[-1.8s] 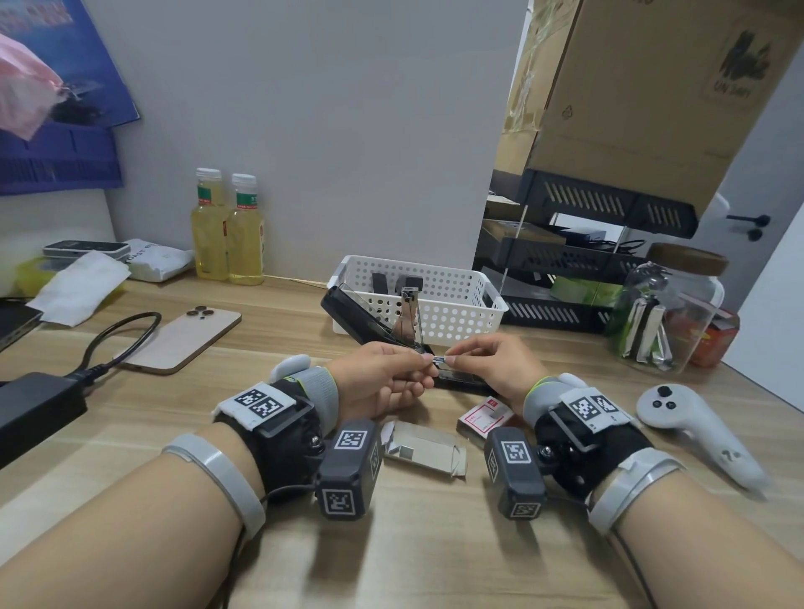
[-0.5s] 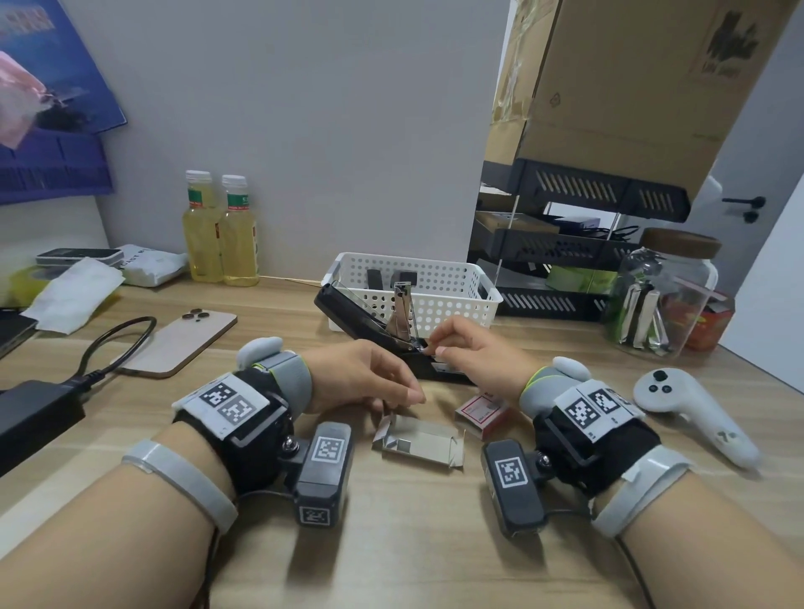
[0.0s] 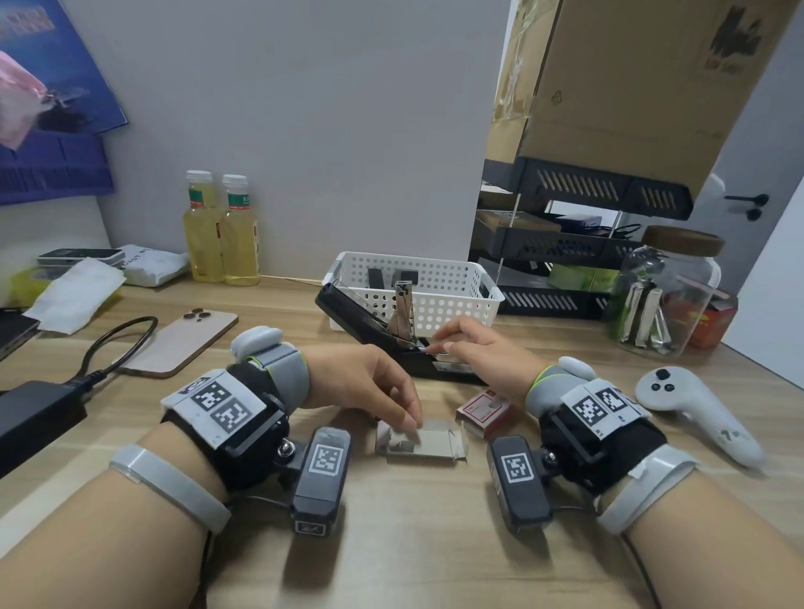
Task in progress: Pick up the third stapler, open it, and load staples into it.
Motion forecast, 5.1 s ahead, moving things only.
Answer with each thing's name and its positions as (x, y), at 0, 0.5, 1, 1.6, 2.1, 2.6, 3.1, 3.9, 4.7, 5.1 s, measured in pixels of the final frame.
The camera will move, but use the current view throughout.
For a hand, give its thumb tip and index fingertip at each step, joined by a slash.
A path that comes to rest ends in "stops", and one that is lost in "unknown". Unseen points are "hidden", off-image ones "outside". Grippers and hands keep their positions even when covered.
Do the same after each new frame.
small strip of staples: (404, 443) (407, 442) (410, 431) hidden hidden hidden (436, 351) (434, 350) stops
left hand: (415, 430)/(418, 425) (421, 432)/(422, 432) (402, 446)/(405, 421) (400, 414)/(402, 405) (416, 372)/(418, 373) (417, 372)/(418, 373) (423, 368)/(430, 361) (427, 363)/(440, 356) (414, 360)/(423, 354) (414, 360)/(423, 354)
right hand: (447, 342)/(435, 336) (470, 324)/(450, 328) (417, 421)/(413, 415) (400, 415)/(412, 405) (464, 343)/(460, 330) (464, 341)/(469, 340) (444, 348)/(453, 347) (441, 356)/(439, 347) (439, 350)/(442, 347) (433, 353)/(436, 350)

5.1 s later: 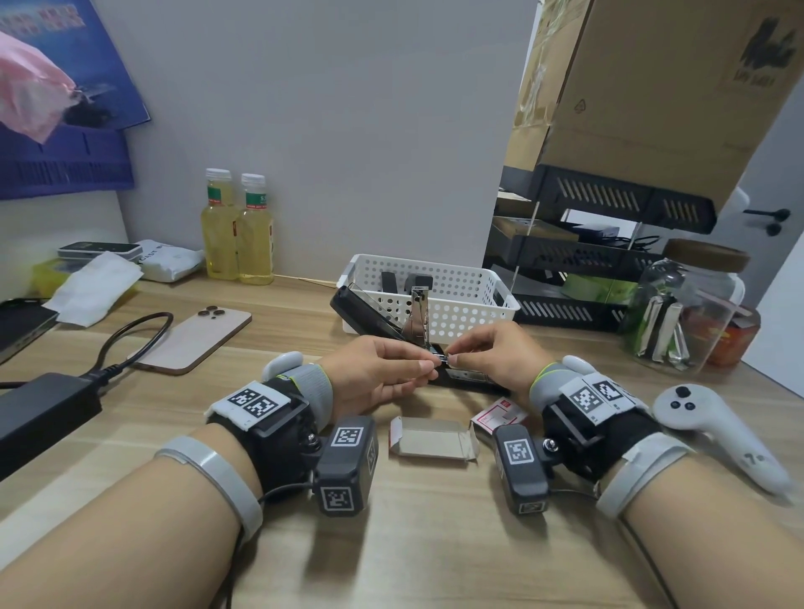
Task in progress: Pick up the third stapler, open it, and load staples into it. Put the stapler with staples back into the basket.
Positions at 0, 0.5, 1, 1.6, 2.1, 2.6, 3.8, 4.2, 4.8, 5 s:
black stapler: (412, 337) (412, 337) (412, 337) (412, 337) (412, 337) (422, 353) (468, 343) (453, 243) (438, 291) (443, 290)
small strip of staples: (442, 359) (443, 359) (433, 355) (438, 359) (413, 437) stops
left hand: (428, 367)/(437, 362) (428, 366)/(438, 362) (423, 343)/(432, 361) (433, 353)/(435, 361) (421, 403)/(418, 405) (378, 328)/(373, 314) (441, 355)/(453, 328) (409, 227)/(406, 219) (370, 279)/(361, 262) (368, 280)/(357, 265)
right hand: (446, 361)/(449, 357) (448, 362)/(450, 357) (470, 339)/(461, 355) (443, 351)/(445, 351) (470, 341)/(467, 352) (481, 364)/(479, 362) (483, 324)/(482, 339) (448, 235)/(448, 255) (432, 276)/(436, 285) (440, 273)/(445, 282)

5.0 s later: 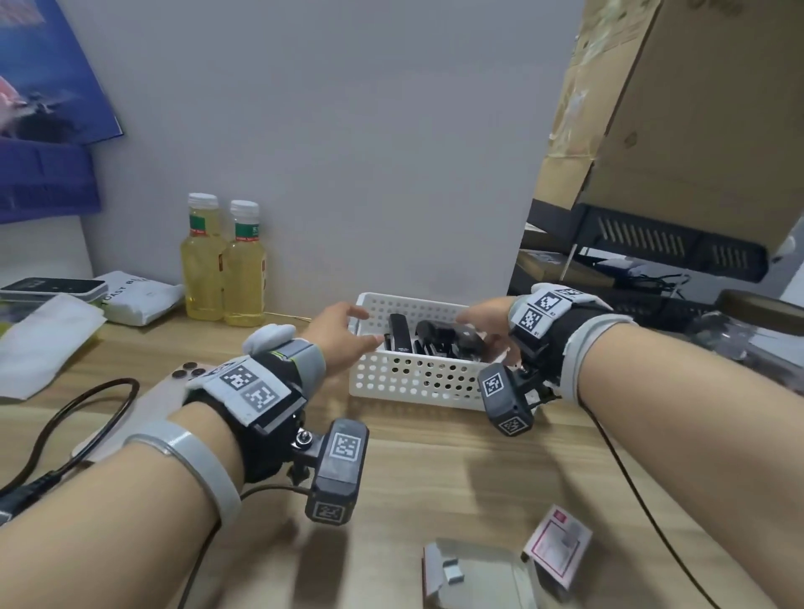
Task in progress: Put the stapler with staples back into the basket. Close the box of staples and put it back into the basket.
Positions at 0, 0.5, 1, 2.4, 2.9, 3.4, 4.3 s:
grey cardboard staple box tray: (477, 578) (484, 577) (461, 477) (462, 443) (461, 440) (476, 433) hidden
red and white staple box sleeve: (557, 547) (560, 549) (529, 474) (516, 451) (512, 452) (517, 445) (497, 451)
left hand: (382, 336)/(367, 314) outside/(504, 536) (465, 492)/(468, 470) (480, 474)/(473, 441) (480, 472)/(471, 426) (467, 457)/(467, 422) (486, 457)/(484, 427)
right hand: (464, 326)/(467, 333) (579, 547)/(527, 517) (547, 493)/(541, 464) (534, 479)/(523, 451) (523, 473)/(514, 446) (527, 465)/(518, 438) (505, 470)/(496, 450)

